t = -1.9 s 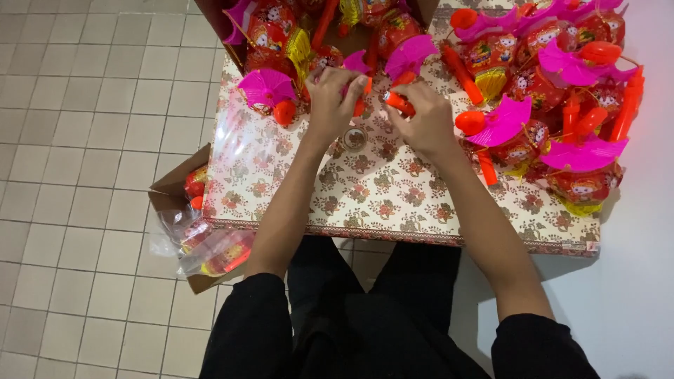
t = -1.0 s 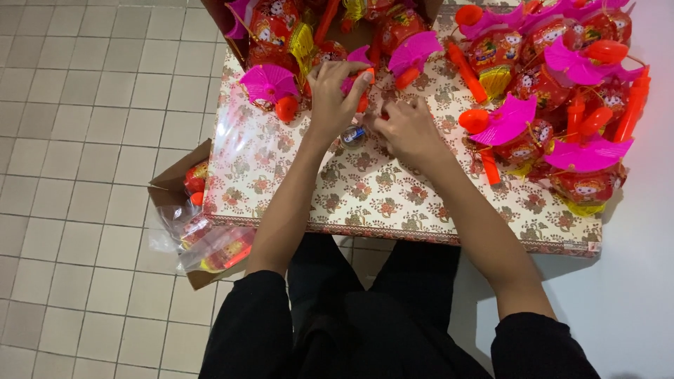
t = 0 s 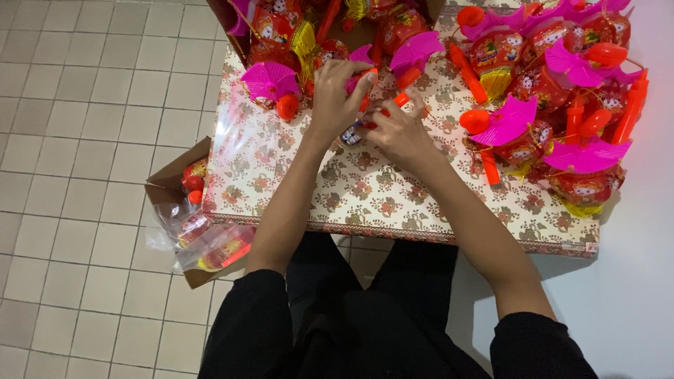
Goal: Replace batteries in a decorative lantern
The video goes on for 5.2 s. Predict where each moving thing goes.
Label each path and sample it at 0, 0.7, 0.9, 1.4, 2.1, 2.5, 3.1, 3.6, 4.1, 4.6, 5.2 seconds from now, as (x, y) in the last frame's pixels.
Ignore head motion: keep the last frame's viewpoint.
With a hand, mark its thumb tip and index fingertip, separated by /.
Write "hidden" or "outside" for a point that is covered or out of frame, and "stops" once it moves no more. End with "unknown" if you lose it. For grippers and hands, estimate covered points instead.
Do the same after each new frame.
orange lantern handle tube: (392, 107) (408, 92) (407, 94) (402, 97) (404, 93) (402, 92) (401, 93) (403, 95) (412, 81) stops
left hand: (373, 76)/(371, 68) (388, 97)/(391, 81) (389, 99)/(392, 87) (392, 102)/(396, 90) (383, 94)/(392, 77) (385, 87)/(390, 77) (385, 90)/(391, 79) (385, 98)/(393, 82) (380, 83)/(382, 67) stops
right hand: (368, 139)/(359, 133) (391, 95)/(403, 81) (393, 92)/(402, 84) (396, 96)/(398, 88) (399, 97)/(401, 82) (401, 88)/(403, 87) (395, 96)/(402, 85) (404, 94)/(402, 83) (433, 66)/(437, 60) (447, 65)/(434, 92) (434, 71)/(423, 70)

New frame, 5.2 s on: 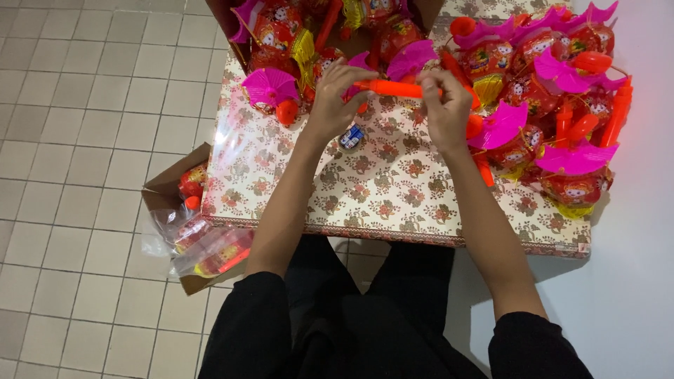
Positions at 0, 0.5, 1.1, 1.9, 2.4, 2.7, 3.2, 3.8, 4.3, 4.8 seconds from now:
red lantern with pink roof and yellow fringe: (335, 61) (335, 61) (335, 61) (339, 72) (340, 65) (334, 67) (342, 68) (384, 92) (363, 77) (377, 101)
orange lantern handle tube: (405, 89) (402, 95) (404, 113) (418, 77) (422, 80) (412, 92) (410, 92) (446, 92) (429, 95) (419, 103)
left hand: (374, 93)/(376, 76) (376, 96)/(377, 81) (388, 110)/(391, 101) (342, 90)/(337, 53) (350, 66)/(332, 46) (342, 58)/(322, 50) (322, 54)/(328, 44) (392, 98)/(374, 60) (351, 71)/(332, 52) (354, 95)/(364, 76)
right hand: (428, 79)/(417, 78) (414, 86)/(408, 86) (405, 97)/(416, 127) (411, 80)/(417, 103) (411, 83)/(410, 73) (404, 91)/(400, 91) (403, 91)/(396, 87) (424, 84)/(419, 96) (408, 94)/(408, 96) (418, 84)/(424, 64)

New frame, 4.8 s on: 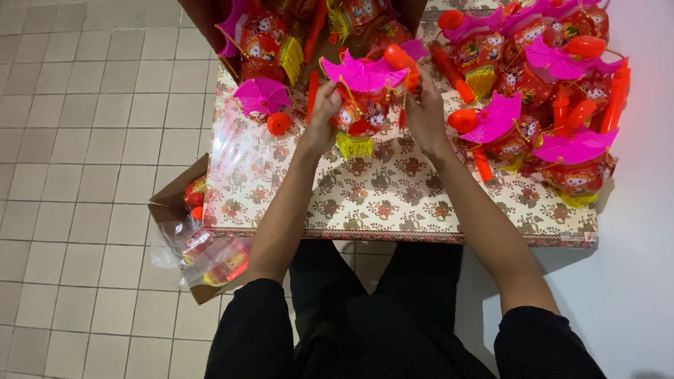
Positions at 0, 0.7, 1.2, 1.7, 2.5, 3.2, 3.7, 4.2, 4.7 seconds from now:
red lantern with pink roof and yellow fringe: (361, 102) (363, 93) (348, 84) (365, 90) (367, 87) (342, 76) (338, 75) (350, 80) (335, 74)
left hand: (339, 97)/(350, 77) (364, 105)/(363, 76) (342, 99)/(338, 68) (369, 112)/(349, 65) (370, 104)/(349, 61) (334, 82)/(306, 69) (318, 77)/(311, 65) (337, 96)/(334, 78) (312, 77)/(318, 55)
right hand: (404, 81)/(409, 60) (410, 90)/(403, 99) (413, 85)/(402, 94) (411, 91)/(404, 99) (376, 111)/(388, 102) (365, 120)/(365, 119) (361, 126)/(368, 121) (362, 123)/(361, 133) (363, 130)/(357, 131)

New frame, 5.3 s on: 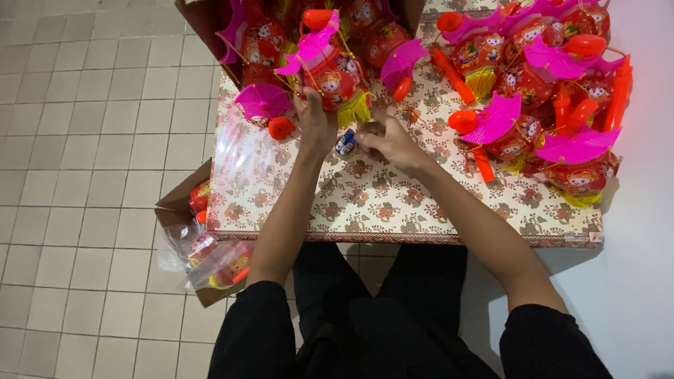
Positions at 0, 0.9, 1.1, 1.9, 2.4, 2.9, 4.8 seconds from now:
red lantern with pink roof and yellow fringe: (331, 74) (352, 76) (343, 71) (354, 71) (361, 50) (355, 43) (356, 84)
left hand: (309, 87)/(310, 62) (343, 94)/(335, 66) (329, 84)/(321, 65) (345, 91)/(328, 63) (358, 69)/(331, 42) (354, 63)/(338, 29) (315, 65)/(341, 59)
right hand: (357, 136)/(354, 121) (361, 122)/(363, 138) (356, 130)/(367, 152) (366, 124)/(375, 143) (371, 108)/(379, 135) (371, 99)/(365, 91) (393, 87)/(379, 73)

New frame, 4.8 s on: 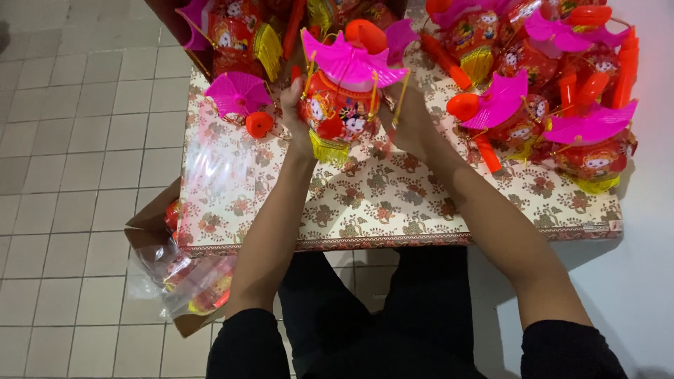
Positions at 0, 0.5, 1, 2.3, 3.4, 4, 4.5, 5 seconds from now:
red lantern with pink roof and yellow fringe: (341, 100) (339, 112) (375, 71) (445, 29) (394, 44) (395, 58) (594, 112) (594, 112)
orange lantern handle tube: hidden hidden (406, 129) (432, 110) (433, 52) hidden hidden hidden
red lantern with pink roof and yellow fringe: (390, 29) (390, 29) (390, 29) (390, 29) (390, 29) (390, 29) (390, 29) (378, 47)
left hand: (298, 82)/(324, 75) (297, 82)/(326, 80) (334, 68)/(345, 43) (385, 91)/(386, 97) (411, 55)/(369, 22) (406, 50)/(385, 55) (309, 78)/(294, 72) (343, 84)/(340, 97)
right hand: (378, 101)/(363, 88) (382, 88)/(379, 83) (406, 87)/(392, 72) (439, 41)/(475, 9) (426, 4)/outside (423, 46)/(430, 14) (351, 100)/(358, 89) (358, 58)/(404, 7)

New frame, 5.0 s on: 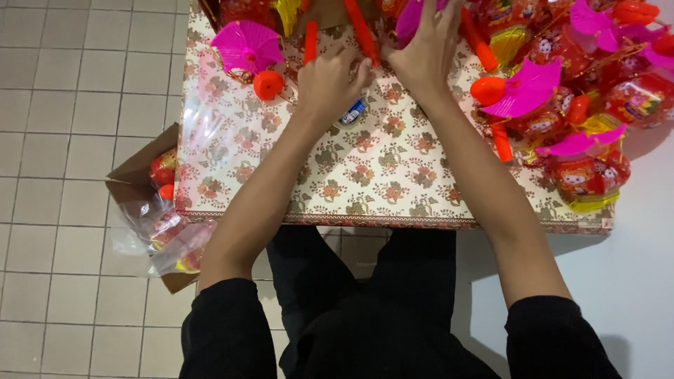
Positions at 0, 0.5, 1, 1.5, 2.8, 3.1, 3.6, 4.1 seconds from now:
red lantern with pink roof and yellow fringe: (411, 13) (417, 12) (439, 33) (396, 20) (405, 30) stops
orange lantern handle tube: (360, 29) (360, 29) (381, 85) (366, 64) (357, 78) (351, 78) (351, 78) (352, 83)
left hand: (365, 59)/(360, 73) (344, 57)/(336, 47) (383, 101)/(385, 88) (354, 80)/(351, 55) (347, 80)/(350, 86) (358, 91)/(348, 75) (357, 92)/(343, 78) (358, 96)/(343, 82)
right hand: (379, 35)/outside (400, 34)/outside (454, 39)/(475, 28) (374, 46)/(417, 4) (358, 92)/(352, 76) (362, 79)/(365, 69) (359, 90)/(356, 69) (363, 81)/(365, 79)

